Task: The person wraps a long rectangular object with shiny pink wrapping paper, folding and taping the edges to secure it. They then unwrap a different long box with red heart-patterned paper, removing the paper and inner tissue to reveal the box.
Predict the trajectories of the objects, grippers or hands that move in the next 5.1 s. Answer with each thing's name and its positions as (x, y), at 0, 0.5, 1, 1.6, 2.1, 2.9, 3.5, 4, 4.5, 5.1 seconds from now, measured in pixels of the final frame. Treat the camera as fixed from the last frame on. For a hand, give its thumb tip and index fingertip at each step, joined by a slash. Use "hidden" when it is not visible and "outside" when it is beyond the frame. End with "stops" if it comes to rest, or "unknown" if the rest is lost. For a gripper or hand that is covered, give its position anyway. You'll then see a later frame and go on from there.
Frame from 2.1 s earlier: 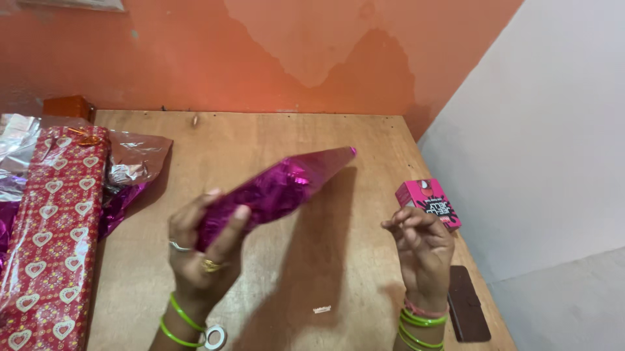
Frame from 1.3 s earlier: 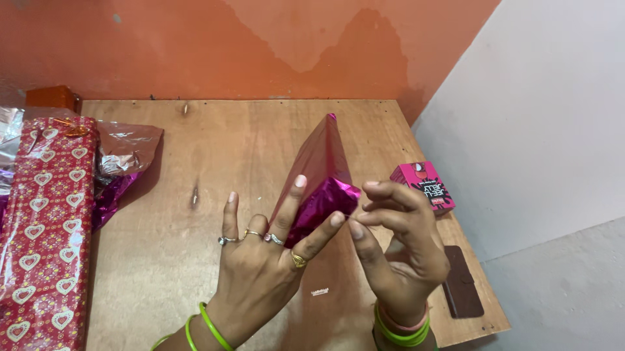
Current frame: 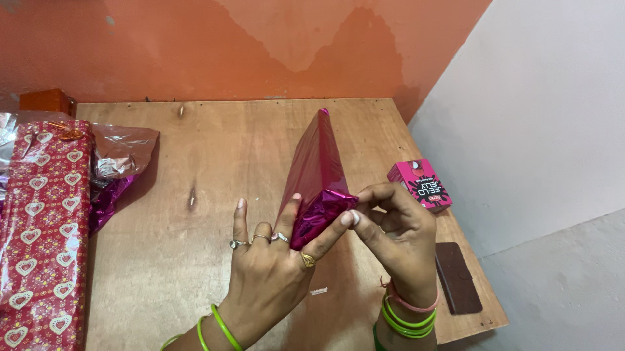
long box wrapped in shiny pink paper: (319, 174) (318, 173) (309, 163) (269, 155) (264, 168) (288, 202) (274, 209) (273, 210) (273, 209) (269, 213)
left hand: (318, 249)/(348, 214) (315, 241)/(343, 207) (300, 232)/(321, 188) (276, 201)/(207, 152) (247, 221)/(190, 175) (170, 263)/(190, 253) (185, 264)/(178, 256) (186, 263)/(181, 257) (184, 264)/(180, 258) (173, 268)/(153, 263)
right hand: (356, 217)/(362, 200) (354, 213)/(358, 202) (334, 190)/(342, 182) (272, 249)/(287, 212) (294, 227)/(305, 195) (237, 290)/(224, 277) (326, 250)/(332, 230) (352, 242)/(364, 212) (356, 230)/(378, 188) (311, 213)/(309, 185)

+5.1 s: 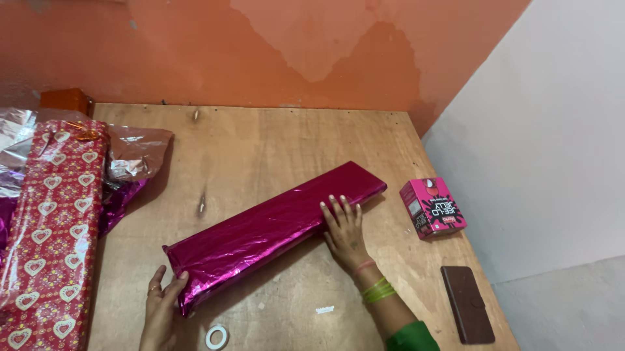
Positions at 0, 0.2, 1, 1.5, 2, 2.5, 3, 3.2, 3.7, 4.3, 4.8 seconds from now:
long box wrapped in shiny pink paper: (280, 226) (274, 219) (330, 173) (318, 164) (308, 128) stops
long box in red heart-patterned paper: (54, 230) (54, 230) (54, 230) (54, 230) (54, 230) (64, 229) (75, 238) (83, 236) (100, 249) (161, 194) (197, 187)
crumpled pink and silver foil sheet: (13, 182) (13, 182) (13, 182) (13, 182) (13, 182) (13, 182) outside outside (52, 207) stops
left hand: (182, 278)/(162, 271) (148, 287)/(140, 272) (193, 283)/(189, 278) (196, 274)/(194, 271) (194, 285)/(194, 281) (103, 289)/(20, 275) (92, 291)/(2, 276) (86, 292)/(27, 274) (80, 313)/(64, 341) (157, 286)/(136, 273) (176, 272)/(192, 253)
right hand: (323, 231)/(323, 203) (326, 217)/(321, 193) (334, 223)/(350, 182) (329, 207)/(335, 163) (291, 214)/(291, 184) (361, 265)/(363, 250) (371, 286)/(373, 275) (367, 283)/(367, 271) (355, 291)/(356, 278) (255, 303)/(246, 280) (213, 301)/(208, 280)

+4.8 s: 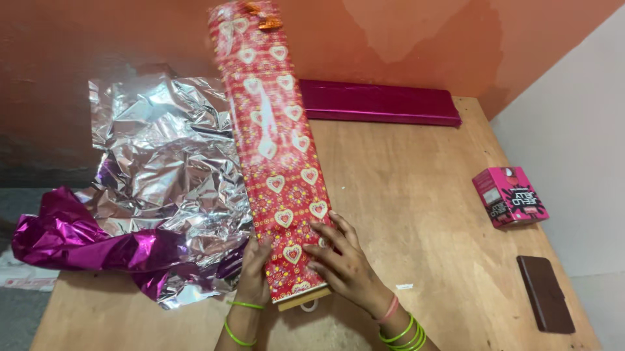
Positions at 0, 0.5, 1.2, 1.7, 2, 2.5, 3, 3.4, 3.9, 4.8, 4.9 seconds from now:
long box in red heart-patterned paper: (274, 156) (296, 160) (335, 163) (348, 171) (342, 167) (321, 141) (315, 135) (313, 139) (327, 142) (307, 137) (306, 137)
left hand: (267, 238)/(273, 221) (289, 251)/(281, 216) (302, 239)/(308, 216) (310, 243)/(311, 218) (316, 240)/(315, 215) (318, 230)/(303, 202) (315, 225)/(302, 202) (318, 228)/(306, 205) (328, 229)/(320, 207) (331, 250)/(307, 214) (331, 252)/(307, 216)
right hand: (311, 265)/(308, 245) (321, 279)/(298, 251) (327, 282)/(310, 270) (330, 285)/(325, 276) (337, 287)/(334, 274) (335, 265)/(332, 255) (325, 268)/(324, 258) (326, 270)/(333, 263) (337, 272)/(345, 267) (316, 205)/(322, 181) (316, 205)/(322, 175)

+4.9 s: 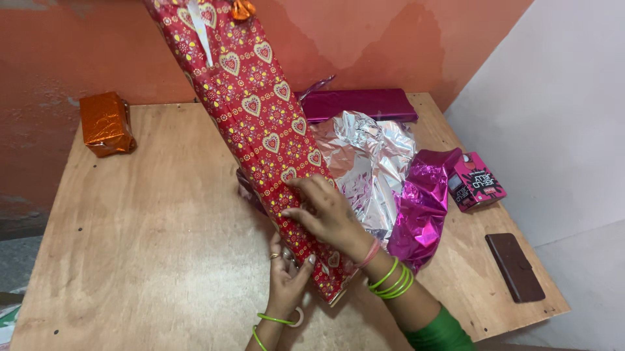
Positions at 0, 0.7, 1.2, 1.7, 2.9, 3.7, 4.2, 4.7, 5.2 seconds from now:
long box in red heart-patterned paper: (269, 146) (291, 164) (290, 178) (292, 179) (280, 190) (216, 156) (196, 170) (195, 174) (195, 187)
left hand: (313, 257)/(286, 225) (323, 267)/(295, 231) (307, 242)/(280, 205) (307, 247)/(278, 216) (303, 249)/(276, 221) (273, 221)/(239, 207) (276, 235)/(230, 230) (264, 239)/(215, 232) (241, 238)/(211, 223)
right hand: (288, 212)/(290, 182) (303, 206)/(298, 190) (296, 209)/(302, 203) (302, 212)/(309, 210) (317, 200)/(313, 178) (315, 255)/(312, 217) (336, 264)/(344, 248) (325, 270)/(331, 243) (360, 230)/(361, 226)

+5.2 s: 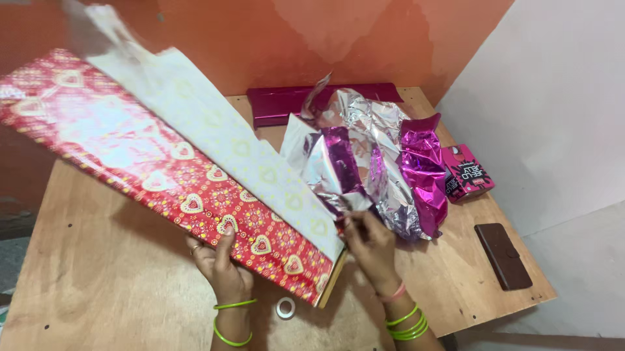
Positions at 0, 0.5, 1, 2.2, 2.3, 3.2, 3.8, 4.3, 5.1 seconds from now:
long box in red heart-patterned paper: (181, 180) (169, 179) (173, 176) (192, 194) (187, 189) (192, 200) (217, 198) (202, 202) (212, 214)
left hand: (229, 230)/(199, 216) (228, 236)/(195, 223) (232, 236)/(199, 220) (193, 247)/(207, 222) (195, 250)/(206, 225) (218, 265)/(226, 240) (232, 267)/(244, 239) (232, 260)/(240, 233) (222, 259)/(231, 223)
right hand: (348, 221)/(349, 217) (318, 262)/(323, 234) (329, 243)/(335, 239) (371, 223)/(377, 201) (366, 222)/(381, 191) (309, 196)/(305, 183) (323, 190)/(321, 183) (300, 126)/(282, 102) (269, 111)/(269, 111)

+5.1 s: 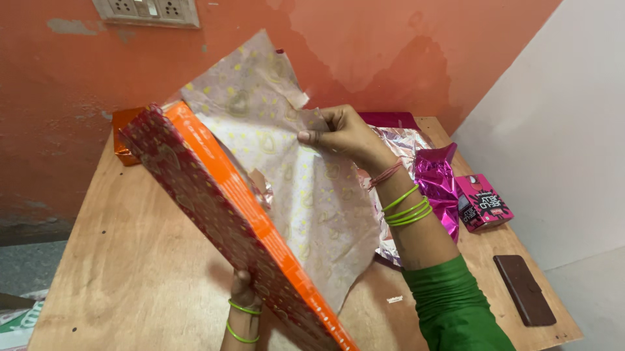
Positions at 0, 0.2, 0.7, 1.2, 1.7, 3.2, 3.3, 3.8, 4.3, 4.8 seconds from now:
long box in red heart-patterned paper: (239, 229) (240, 227) (240, 230) (244, 227) (263, 224) (258, 230) (262, 232) (263, 236) (235, 231) (254, 239)
left hand: (243, 275)/(252, 241) (238, 268)/(253, 239) (242, 273)/(251, 238) (249, 271)/(252, 235) (259, 255)/(261, 228) (250, 253)/(248, 239) (257, 257)/(254, 242) (237, 264)/(253, 244) (218, 264)/(225, 237) (223, 250)/(236, 244)
right hand: (301, 138)/(301, 138) (303, 133)/(294, 119) (265, 164)/(271, 150) (279, 190)/(273, 185) (283, 167)/(295, 164) (255, 184)/(259, 150) (243, 173)/(247, 130) (237, 188)/(228, 126) (303, 244)/(301, 227) (311, 266)/(309, 257)

